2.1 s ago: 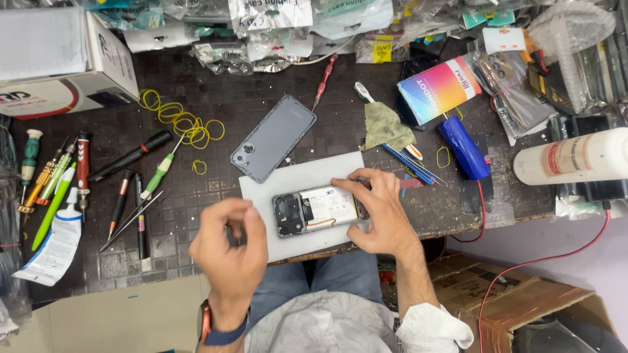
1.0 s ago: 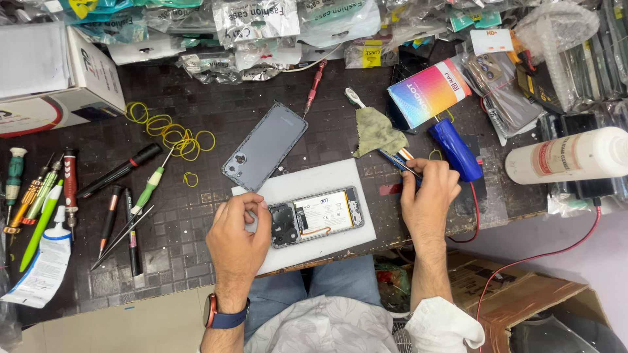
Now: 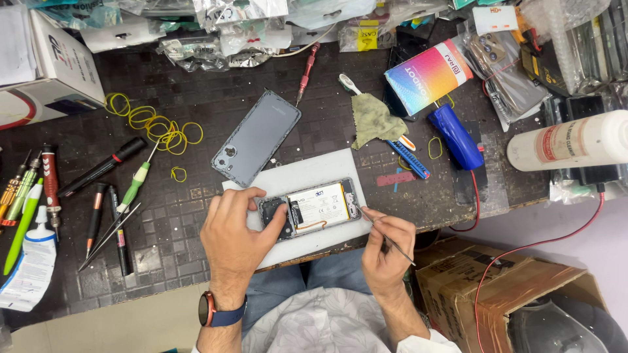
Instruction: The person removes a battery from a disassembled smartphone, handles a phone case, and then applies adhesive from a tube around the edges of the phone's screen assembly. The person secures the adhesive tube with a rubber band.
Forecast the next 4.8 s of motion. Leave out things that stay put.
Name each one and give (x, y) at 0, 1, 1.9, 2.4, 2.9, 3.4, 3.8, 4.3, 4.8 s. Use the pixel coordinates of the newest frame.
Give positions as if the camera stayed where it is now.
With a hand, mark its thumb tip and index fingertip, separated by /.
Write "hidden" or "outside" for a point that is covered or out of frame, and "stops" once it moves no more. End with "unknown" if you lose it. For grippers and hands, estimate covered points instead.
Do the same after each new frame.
flat silver metal tweezers: (388, 238) (382, 211) (355, 196) (332, 204) (336, 206) (376, 207) stops
left hand: (282, 208)/(262, 196) (286, 211)/(266, 198) (287, 210)/(266, 197) (288, 209)/(267, 196) (283, 209)/(265, 198) (283, 199)/(274, 184) (290, 189)/(286, 188) (291, 188)/(283, 191) (292, 195)/(283, 199)
right hand: (373, 225)/(379, 223) (365, 203)/(369, 198) (337, 194)/(341, 191) (320, 202)/(324, 199) (321, 204)/(325, 202) (362, 202)/(367, 199) stops

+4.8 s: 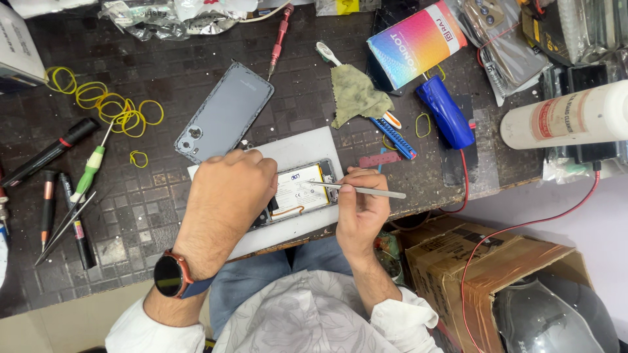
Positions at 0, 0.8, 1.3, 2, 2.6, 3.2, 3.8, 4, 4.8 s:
phone back cover, gold outside and grey inside: (225, 116) (225, 116) (225, 116) (225, 116) (225, 116) (225, 116) (212, 111) (225, 126) (395, 181)
flat silver metal tweezers: (357, 189) (358, 188) (370, 182) (415, 143) stops
left hand: (270, 178)/(261, 183) (219, 176)/(212, 171) (131, 230)/(143, 235) (168, 218)/(171, 222) (189, 190)/(182, 207) (210, 177)/(184, 175) (203, 150)/(182, 156) (203, 159)/(207, 164) (322, 256)/(332, 246)
right hand: (344, 184)/(349, 182) (349, 182)/(353, 179) (373, 180)/(366, 176) (420, 184)/(455, 161) (396, 190)/(408, 178) (396, 190)/(403, 184) (397, 192)/(405, 189) (406, 197)/(414, 193) (386, 226)/(389, 197)

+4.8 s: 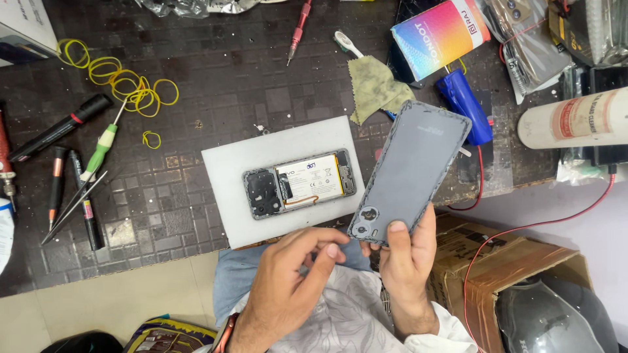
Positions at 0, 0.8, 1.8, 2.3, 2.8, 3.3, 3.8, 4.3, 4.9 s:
phone back cover, gold outside and grey inside: (410, 175) (437, 207) (433, 212) (442, 207) (442, 244) (412, 255) (425, 183) (430, 195) (426, 200)
left hand: (333, 247)/(343, 238) (342, 245)/(337, 241) (338, 243)/(327, 246) (342, 243)/(338, 238) (342, 238)/(340, 232) (328, 224)/(325, 217) (326, 223)/(321, 217) (333, 224)/(329, 217) (333, 223)/(330, 218)
right hand: (398, 220)/(401, 191) (391, 248)/(421, 217) (390, 252)/(406, 225) (395, 250)/(412, 221) (380, 254)/(371, 236) (365, 249)/(358, 228) (387, 227)/(398, 201) (383, 234)/(401, 205) (379, 233)/(398, 209)

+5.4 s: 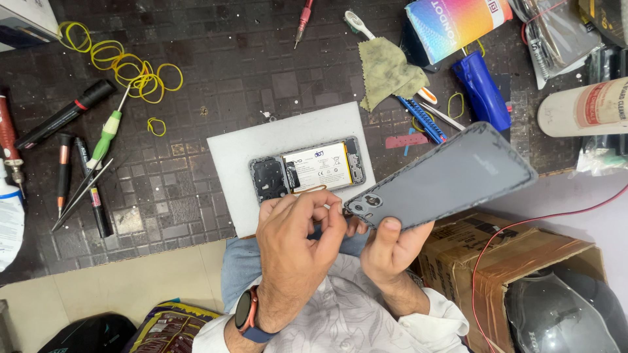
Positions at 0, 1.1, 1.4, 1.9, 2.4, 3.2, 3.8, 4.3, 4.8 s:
phone back cover, gold outside and grey inside: (439, 180) (404, 171) (348, 200) (351, 219) (385, 272) (402, 261) (385, 251) (387, 245) (379, 239)
left hand: (340, 208)/(335, 205) (293, 219)/(295, 237) (315, 208)/(314, 201) (340, 226)/(331, 228) (366, 273)/(388, 251) (373, 265)/(392, 244) (366, 260)/(379, 242) (360, 257)/(377, 234) (351, 246)/(368, 225)
right hand: (390, 222)/(408, 194) (388, 223)/(386, 193) (370, 237)/(369, 206) (394, 230)/(369, 194) (462, 207)/(399, 149) (489, 205)/(439, 120) (453, 188)/(386, 127) (449, 185)/(376, 130) (443, 182)/(371, 127)

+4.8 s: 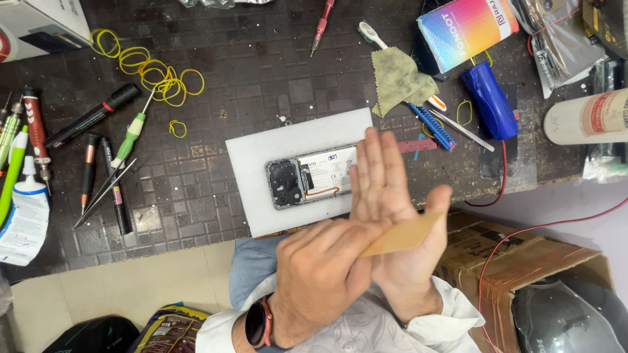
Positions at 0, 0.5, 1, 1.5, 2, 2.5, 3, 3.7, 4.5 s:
phone back cover, gold outside and grey inside: (391, 240) (402, 246) (334, 227) (298, 204) (301, 205) (333, 214) (335, 219) (330, 217) (335, 216)
left hand: (363, 247)/(380, 227) (382, 245)/(399, 227) (327, 221)/(332, 204) (321, 207)/(309, 198) (322, 205)/(312, 195) (349, 218)/(334, 202) (348, 227)/(333, 211) (341, 220)/(325, 205) (345, 222)/(330, 204)
right hand: (451, 187)/(382, 132) (475, 167)/(400, 108) (484, 187)/(397, 133) (464, 199)/(380, 152) (346, 231)/(348, 203) (370, 210)/(386, 183) (384, 184)/(388, 179) (381, 180)/(379, 170) (381, 175)/(385, 169)

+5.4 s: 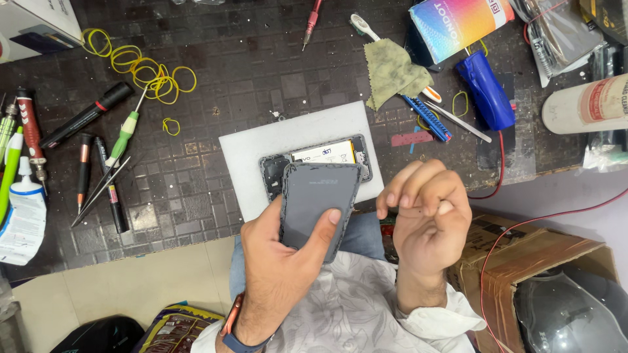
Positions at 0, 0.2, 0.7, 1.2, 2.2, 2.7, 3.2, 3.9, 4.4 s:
phone back cover, gold outside and grey inside: (317, 211) (325, 213) (307, 211) (368, 240) (324, 174) (321, 171) stops
left hand: (334, 212)/(324, 202) (340, 216)/(331, 200) (317, 213)/(315, 196) (372, 263)/(386, 253) (285, 211)/(266, 156) stops
right hand: (443, 197)/(424, 213) (432, 175)/(410, 196) (428, 190)/(417, 202) (468, 255)/(388, 227) (360, 165)/(360, 133) (353, 161)/(359, 130) (352, 160)/(359, 134) (354, 161)/(360, 139) (321, 199)/(327, 149)

